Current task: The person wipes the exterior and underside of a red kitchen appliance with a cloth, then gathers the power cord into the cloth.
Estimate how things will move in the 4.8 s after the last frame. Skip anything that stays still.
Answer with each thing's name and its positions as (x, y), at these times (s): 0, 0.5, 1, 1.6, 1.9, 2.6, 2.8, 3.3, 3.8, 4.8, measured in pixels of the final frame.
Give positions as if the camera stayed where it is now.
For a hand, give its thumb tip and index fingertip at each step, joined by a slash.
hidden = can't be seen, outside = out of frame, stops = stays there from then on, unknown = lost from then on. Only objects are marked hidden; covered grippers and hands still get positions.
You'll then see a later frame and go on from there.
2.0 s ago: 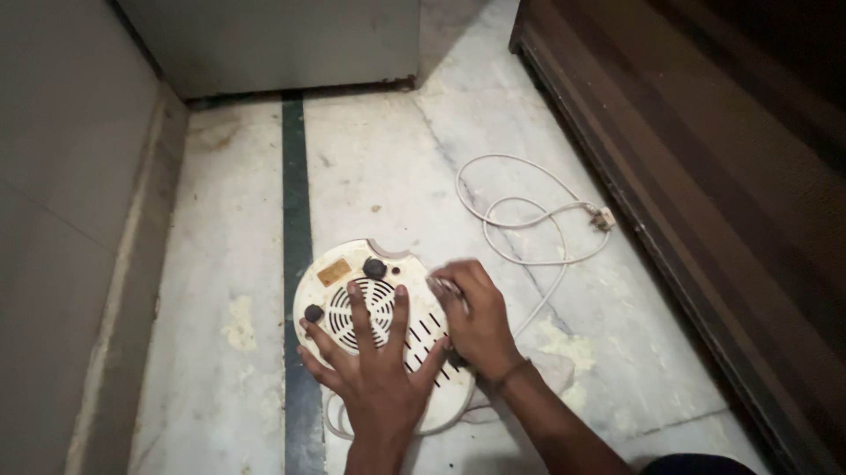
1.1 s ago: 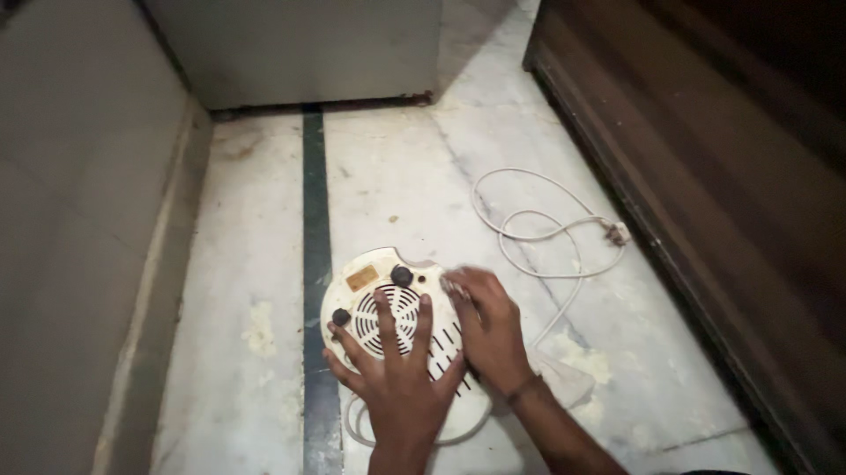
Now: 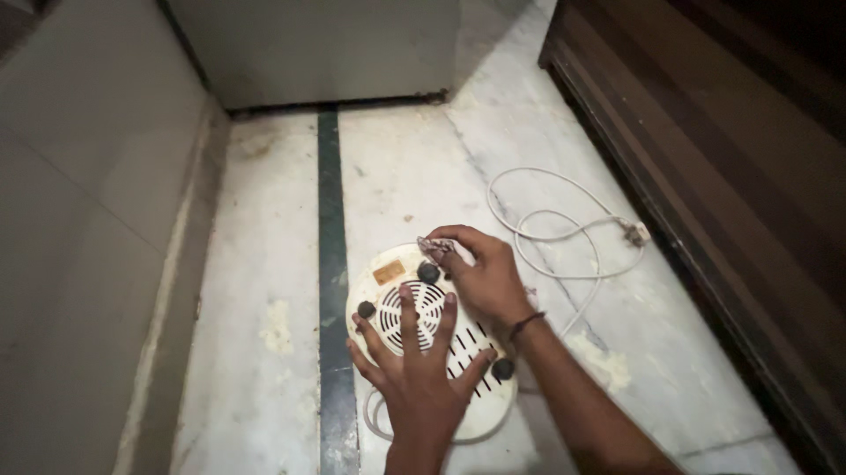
off-white patterned cloth: (482, 280) (476, 272) (493, 284) (500, 279) (480, 270) (480, 273) (503, 288) (497, 321) (496, 299) (508, 311)
left hand: (491, 355)/(452, 298) (489, 356)/(451, 300) (489, 354)/(452, 298) (485, 357)/(448, 300) (487, 357)/(451, 301) (488, 358)/(451, 302) (487, 360)/(450, 310) (486, 369)/(412, 294) stops
right hand: (440, 249)/(434, 234) (426, 247)/(424, 232) (455, 268)/(444, 255) (464, 257)/(452, 247) (432, 248)/(428, 237) (431, 250)/(428, 238) (427, 245)/(422, 229) (484, 365)/(459, 339) (471, 311)/(454, 288) (488, 318)/(467, 296)

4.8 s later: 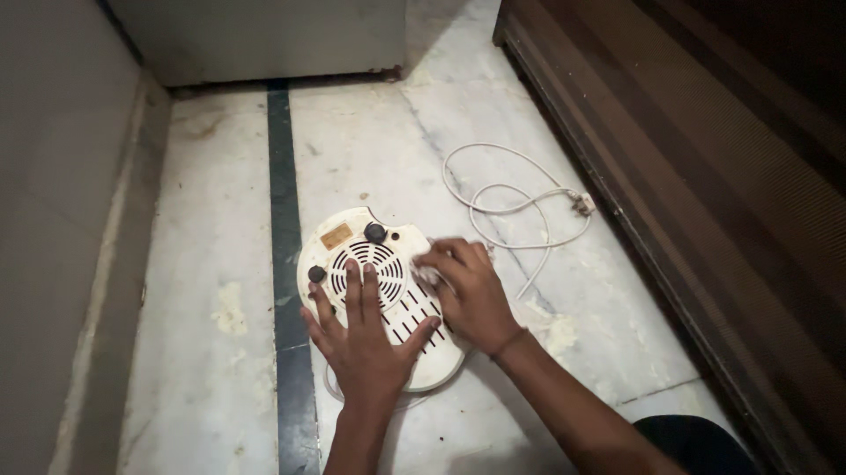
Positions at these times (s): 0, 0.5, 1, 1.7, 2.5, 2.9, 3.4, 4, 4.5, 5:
red and white mixer grinder base: (381, 298) (381, 297) (386, 295) (381, 301) (385, 248) (396, 229) (317, 295) (284, 318) (313, 279) (333, 260)
off-white patterned cloth: (460, 274) (478, 293) (536, 310) (569, 310) stops
left hand: (435, 323)/(366, 266) (439, 324)/(368, 266) (430, 331)/(378, 274) (342, 226)/(288, 215) (305, 210)/(320, 211) (310, 230)/(317, 200) (252, 288)/(251, 273) (178, 290)/(191, 294) (270, 186)/(299, 204) (263, 203)/(254, 196)
right hand: (441, 282)/(419, 261) (472, 301)/(453, 280) (569, 271)/(572, 267) (474, 302)/(455, 343) (480, 255)/(465, 268) (479, 250)/(486, 220) (391, 362)/(416, 310) (376, 413)/(370, 373) (334, 420)/(319, 388) (385, 358)/(374, 336)

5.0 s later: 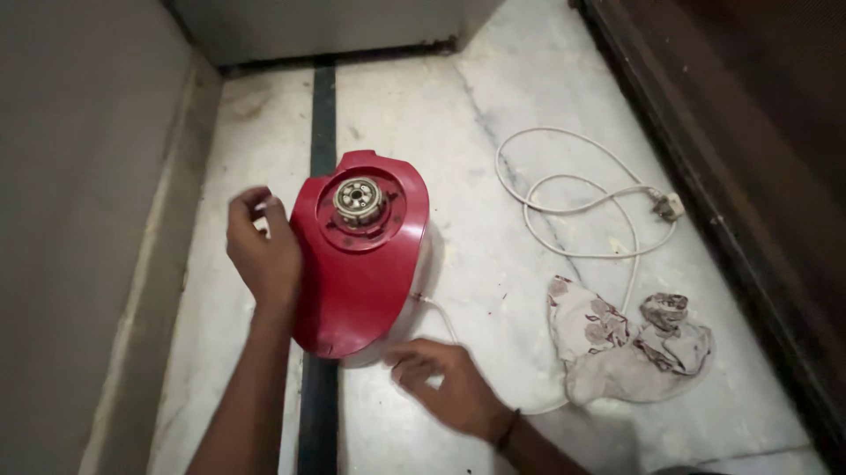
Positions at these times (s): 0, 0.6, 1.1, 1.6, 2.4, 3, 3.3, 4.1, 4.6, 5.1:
red and white mixer grinder base: (354, 257) (343, 262) (343, 262) (343, 262) (343, 262) (343, 262) (356, 253) (357, 248) (337, 245) (338, 236)
off-white patterned cloth: (627, 346) (627, 346) (614, 351) (760, 279) (507, 342) (493, 243) (345, 254) (336, 314) (393, 235) (412, 209)
white power cord with plug: (586, 224) (588, 244) (584, 248) (570, 256) (578, 260) (575, 232) stops
left hand: (272, 200)/(265, 192) (446, 380)/(430, 378) (436, 384)/(444, 368) (403, 396)/(402, 369) (398, 398)/(393, 379) (295, 333)/(240, 318) (325, 328)/(278, 301) (321, 351)/(326, 328) (327, 299)/(296, 277) (329, 290)/(292, 270)
right hand: (398, 378)/(388, 352) (497, 430)/(491, 417) (557, 401)/(568, 341) (787, 260)/(799, 261) (554, 308)/(528, 297) (546, 206)/(502, 181) (334, 276)/(323, 229) (307, 362)/(295, 324) (404, 244)/(423, 214) (421, 205)/(428, 185)

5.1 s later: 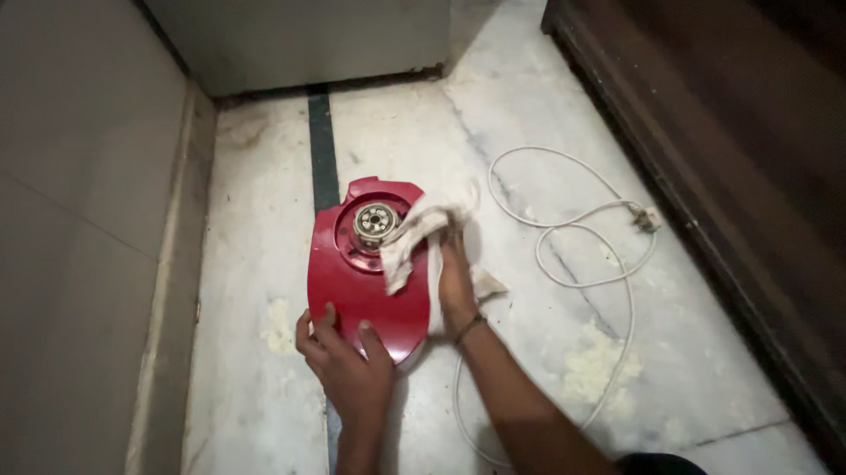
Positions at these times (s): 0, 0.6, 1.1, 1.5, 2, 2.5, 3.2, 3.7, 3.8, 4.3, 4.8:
red and white mixer grinder base: (371, 272) (379, 277) (380, 280) (378, 275) (378, 275) (380, 275) (380, 274) (385, 282) (390, 287) (382, 287) (377, 293)
off-white patterned cloth: (434, 240) (446, 358) (483, 286) (446, 225) (467, 259) (456, 232) (453, 224) (469, 309) (464, 345) (482, 295) (478, 337)
left hand: (366, 324)/(330, 306) (349, 269)/(304, 273) (378, 268)/(303, 261) (376, 274)/(333, 247) (377, 272)/(333, 246) (376, 273)/(329, 246) (394, 279)/(330, 245) (403, 288)/(334, 249) (403, 289)/(333, 247) (401, 296)/(327, 280) (391, 306)/(317, 299)
right hand: (445, 237)/(447, 216) (499, 367)/(484, 344) (527, 268)/(488, 252) (448, 217)/(440, 217) (451, 262)/(443, 253) (447, 222)/(429, 220) (446, 209)/(441, 203) (432, 328)/(439, 314) (416, 370)/(431, 351) (445, 293)/(457, 274) (436, 356)/(448, 331)

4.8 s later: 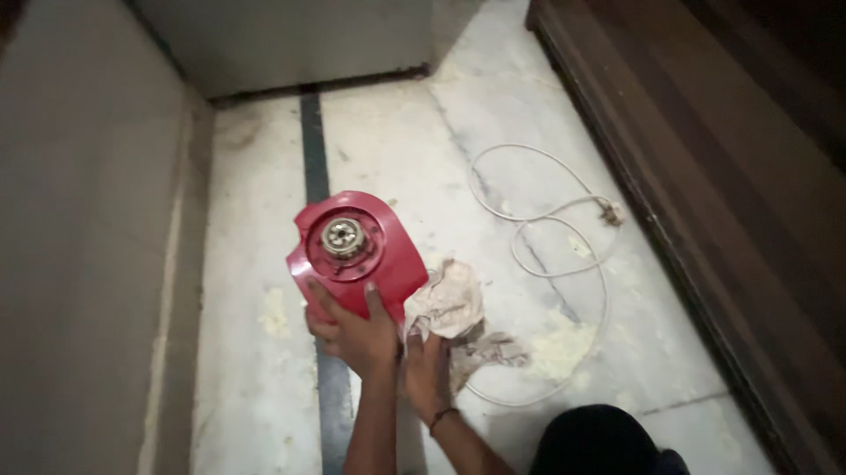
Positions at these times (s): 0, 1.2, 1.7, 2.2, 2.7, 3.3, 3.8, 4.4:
off-white patterned cloth: (452, 314) (349, 323) (403, 297) (394, 229) (384, 214) (370, 219) (414, 243) (455, 305)
left hand: (372, 286)/(306, 281) (309, 348)/(331, 336) (312, 311)/(275, 303) (312, 273)/(291, 275) (310, 273)/(289, 272) (309, 272)/(291, 270) (309, 275)/(293, 272) (321, 280)/(301, 274)
right hand: (414, 331)/(425, 310) (318, 360)/(302, 329) (410, 313)/(416, 287) (363, 189)/(364, 199) (359, 217)/(353, 223) (358, 190)/(352, 200) (390, 225)/(375, 230) (444, 293)/(436, 290)

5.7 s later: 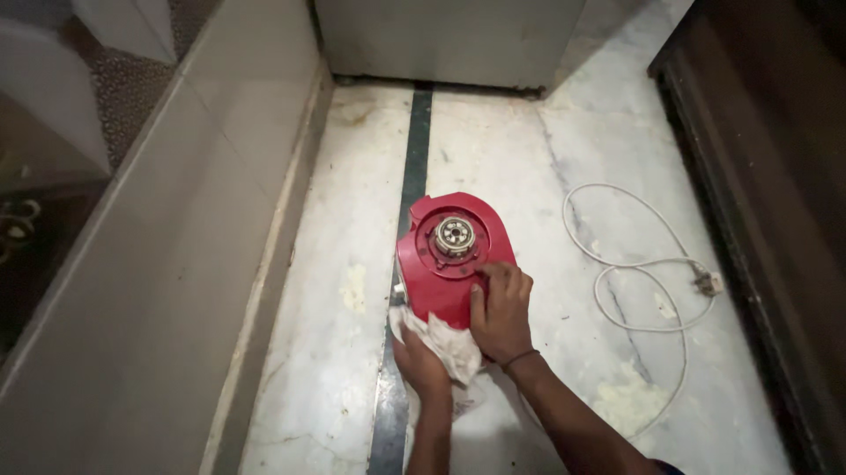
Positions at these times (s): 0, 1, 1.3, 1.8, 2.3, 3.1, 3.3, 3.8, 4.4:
red and white mixer grinder base: (457, 273) (458, 238) (461, 237) (473, 236) (497, 234) (538, 340) stops
off-white patterned cloth: (443, 350) (399, 254) (391, 273) (408, 258) (392, 262) (427, 343) (528, 423) (451, 363) (512, 436)
white power cord with plug: (640, 284) (640, 284) (640, 284) (640, 284) (640, 284) (643, 297) (633, 295) (651, 306) (654, 318)
left hand: (403, 325)/(402, 315) (397, 205)/(408, 209) (389, 230)/(406, 238) (400, 210)/(397, 231) (396, 232)/(402, 239) (357, 313)/(399, 292) (473, 361)/(497, 360) (395, 325)/(413, 318) (480, 390)/(508, 394)
right hand: (476, 290)/(480, 268) (475, 285)/(480, 265) (474, 285)/(480, 265) (475, 283)/(480, 263) (479, 286)/(484, 266) (528, 427)/(537, 406) (542, 425)/(548, 410) outside/(515, 465) outside/(522, 430)

